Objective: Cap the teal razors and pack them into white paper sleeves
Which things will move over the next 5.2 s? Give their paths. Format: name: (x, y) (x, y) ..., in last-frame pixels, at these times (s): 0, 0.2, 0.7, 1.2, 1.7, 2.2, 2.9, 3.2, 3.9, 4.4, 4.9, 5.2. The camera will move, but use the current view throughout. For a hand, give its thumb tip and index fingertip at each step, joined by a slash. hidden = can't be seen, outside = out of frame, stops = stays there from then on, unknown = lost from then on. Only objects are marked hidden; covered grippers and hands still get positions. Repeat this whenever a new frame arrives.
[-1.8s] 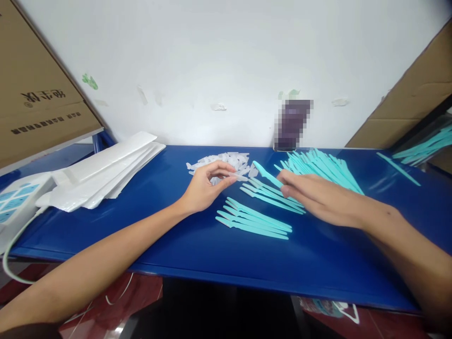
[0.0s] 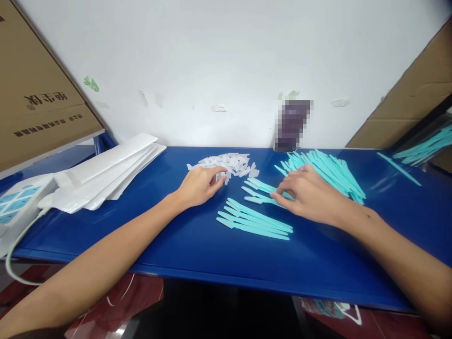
teal razor: (270, 201) (268, 206) (262, 205) (265, 211) (265, 211) (265, 211) (265, 211) (265, 211) hidden hidden hidden hidden
teal razor: hidden hidden hidden (269, 201) (272, 203) (272, 203) (269, 205) (268, 201) (268, 200) (266, 192) (264, 195) (265, 199)
clear razor cap: hidden (226, 181) (230, 185) (232, 188) (233, 187) (233, 188) (235, 187) (236, 188) (238, 189) (239, 184) (243, 190) (246, 194)
left hand: (224, 177)/(226, 177) (223, 184)/(229, 179) (232, 188)/(234, 185) (231, 187)/(231, 187) (231, 187)/(229, 187) (231, 188)/(229, 187) (232, 187)/(230, 187) (232, 188)/(232, 190) (235, 189)/(237, 189) (236, 185)/(238, 184) (240, 189)/(242, 189) (238, 188)/(242, 186)
right hand: (272, 194)/(279, 202) (266, 206)/(268, 209) (270, 212)/(276, 217) (269, 203)/(273, 207) (272, 189)/(271, 190) (268, 191)/(267, 188) (269, 205)/(271, 204) (266, 203)/(271, 203) (272, 208)/(277, 211) (275, 196)/(281, 203) (268, 197)/(272, 204) (270, 203)/(271, 205)

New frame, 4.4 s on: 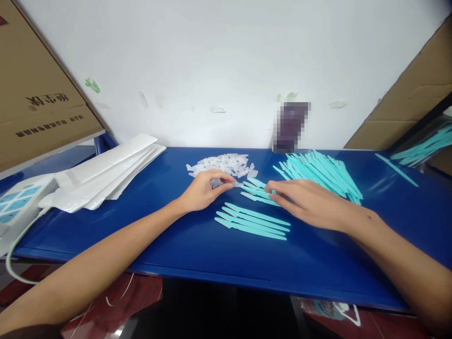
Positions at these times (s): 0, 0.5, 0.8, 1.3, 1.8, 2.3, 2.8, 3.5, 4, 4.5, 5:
teal razor: (258, 214) (258, 214) (258, 214) (258, 213) (267, 194) (260, 195) (260, 192) (259, 193) (264, 198) hidden hidden
teal razor: hidden hidden hidden hidden (257, 221) (257, 221) (257, 221) (257, 221) (257, 221) (255, 218) (261, 188)
clear razor cap: (237, 185) (241, 190) (245, 195) hidden hidden hidden hidden hidden hidden hidden hidden
clear razor cap: hidden hidden hidden (223, 186) (226, 191) (230, 192) (230, 187) (232, 189) (244, 193) hidden hidden
clear razor cap: hidden hidden hidden hidden hidden hidden hidden hidden hidden (217, 186) (229, 193)
left hand: (234, 185)/(236, 185) (238, 190)/(240, 189) (236, 188)/(240, 186) (220, 185)/(225, 184) (223, 192)/(231, 190) (228, 192)/(227, 193) (226, 188)/(226, 190) (228, 189)/(229, 190) (236, 188)/(240, 185) (216, 186)/(221, 183) (226, 193)/(223, 193)
right hand: (273, 197)/(278, 204) (266, 197)/(270, 205) (267, 203)/(269, 205) (269, 215)/(269, 215) (274, 202)/(282, 206) (269, 198)/(269, 204) (271, 196)/(267, 199) (272, 194)/(268, 196) (269, 198)/(272, 203) (261, 219)/(263, 220) (269, 196)/(271, 200)

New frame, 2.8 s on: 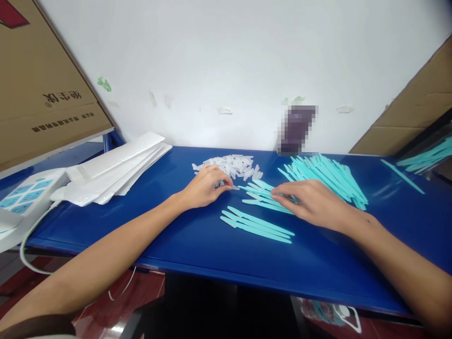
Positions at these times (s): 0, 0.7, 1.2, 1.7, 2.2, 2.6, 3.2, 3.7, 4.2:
teal razor: (261, 221) (261, 221) (261, 221) (259, 218) (266, 190) (264, 200) (263, 198) (270, 209) hidden
clear razor cap: (235, 187) (237, 189) (249, 194) hidden hidden hidden hidden hidden hidden
clear razor cap: hidden hidden hidden (222, 185) (234, 193) (236, 196) (240, 195) hidden hidden
left hand: (231, 188)/(231, 190) (233, 189)/(234, 190) (241, 189)/(245, 186) (221, 186)/(226, 183) (231, 193)/(228, 193) (231, 195)/(230, 196) (236, 194)/(234, 196) (223, 181)/(226, 177) (228, 190)/(229, 188)
right hand: (276, 198)/(271, 200) (277, 195)/(273, 197) (273, 199)/(276, 205) (265, 220)/(267, 221) (274, 197)/(275, 201) (275, 205)/(274, 208) (269, 203)/(265, 204) (268, 198)/(270, 200) (266, 224)/(268, 224)

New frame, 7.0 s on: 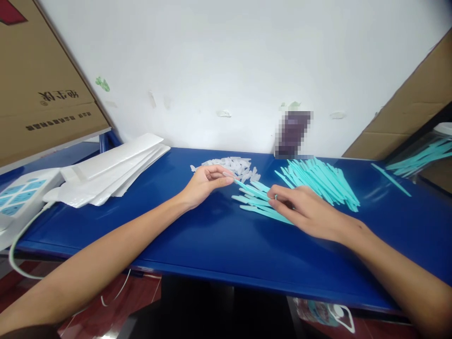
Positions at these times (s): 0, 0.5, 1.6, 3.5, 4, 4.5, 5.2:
bunch of capped teal razors: (263, 202) (264, 200) (243, 199) (261, 182) (234, 197) (275, 179) (289, 217)
white padded sleeve: (113, 159) (113, 159) (113, 159) (116, 164) (2, 67) (192, 169) (173, 183)
left hand: (235, 182)/(233, 179) (244, 204)/(245, 198) (242, 199)/(253, 185) (143, 143)/(134, 141) (21, 45)/(91, 78) (176, 145)/(189, 147) (202, 192)/(213, 167)
right hand: (270, 203)/(278, 211) (265, 208)/(264, 186) (255, 203)/(250, 191) (235, 182)/(248, 200) (226, 200)/(242, 209) (274, 185)/(283, 189) (281, 225)/(298, 232)

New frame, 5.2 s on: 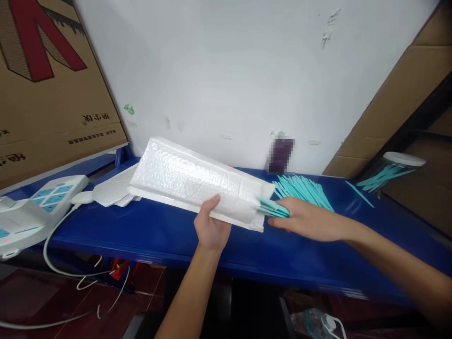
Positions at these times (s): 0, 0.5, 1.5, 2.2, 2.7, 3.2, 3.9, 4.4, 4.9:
bunch of capped teal razors: (273, 208) (278, 189) hidden hidden hidden hidden hidden hidden hidden
white padded sleeve: (201, 185) (227, 200) (377, 175) (344, 196) stops
bunch of uncapped teal razors: hidden hidden hidden (290, 195) (289, 195) (289, 214) (244, 211) (248, 210) (244, 209)
left hand: (217, 193)/(224, 177) (232, 189)/(238, 179) (285, 252)/(294, 264) (214, 182)/(214, 187) (213, 178)/(214, 181) (218, 182)/(207, 193) (233, 220)/(244, 200) (232, 215)/(237, 201) (232, 214)/(238, 202)
right hand: (271, 221)/(283, 227) (280, 196)/(271, 187) (406, 169)/(402, 166) (294, 191)/(300, 192) (281, 195)/(295, 200) (289, 222)/(300, 222) (252, 216)/(253, 208) (256, 207)/(259, 207) (251, 206)/(258, 204)

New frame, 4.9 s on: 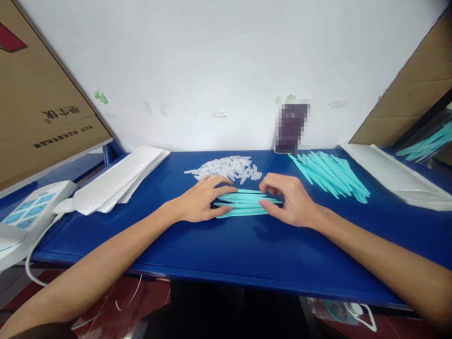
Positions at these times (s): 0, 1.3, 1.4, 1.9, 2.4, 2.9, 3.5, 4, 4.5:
bunch of uncapped teal razors: (247, 202) (246, 208) (246, 208) (245, 209) (244, 209) (244, 210) (246, 214) stops
left hand: (232, 210)/(240, 193) (228, 204)/(237, 186) (228, 203)/(237, 186) (228, 201)/(236, 185) (228, 214)/(237, 188) (230, 214)/(239, 188) (229, 215)/(239, 187) (222, 195)/(234, 191) (218, 193)/(230, 196)
right hand: (255, 199)/(264, 195) (254, 213)/(247, 211) (253, 214)/(246, 212) (252, 216)/(242, 217) (250, 216)/(241, 210) (250, 215)/(243, 211) (251, 219)/(244, 215) (252, 206)/(245, 204) (252, 210)/(247, 209)

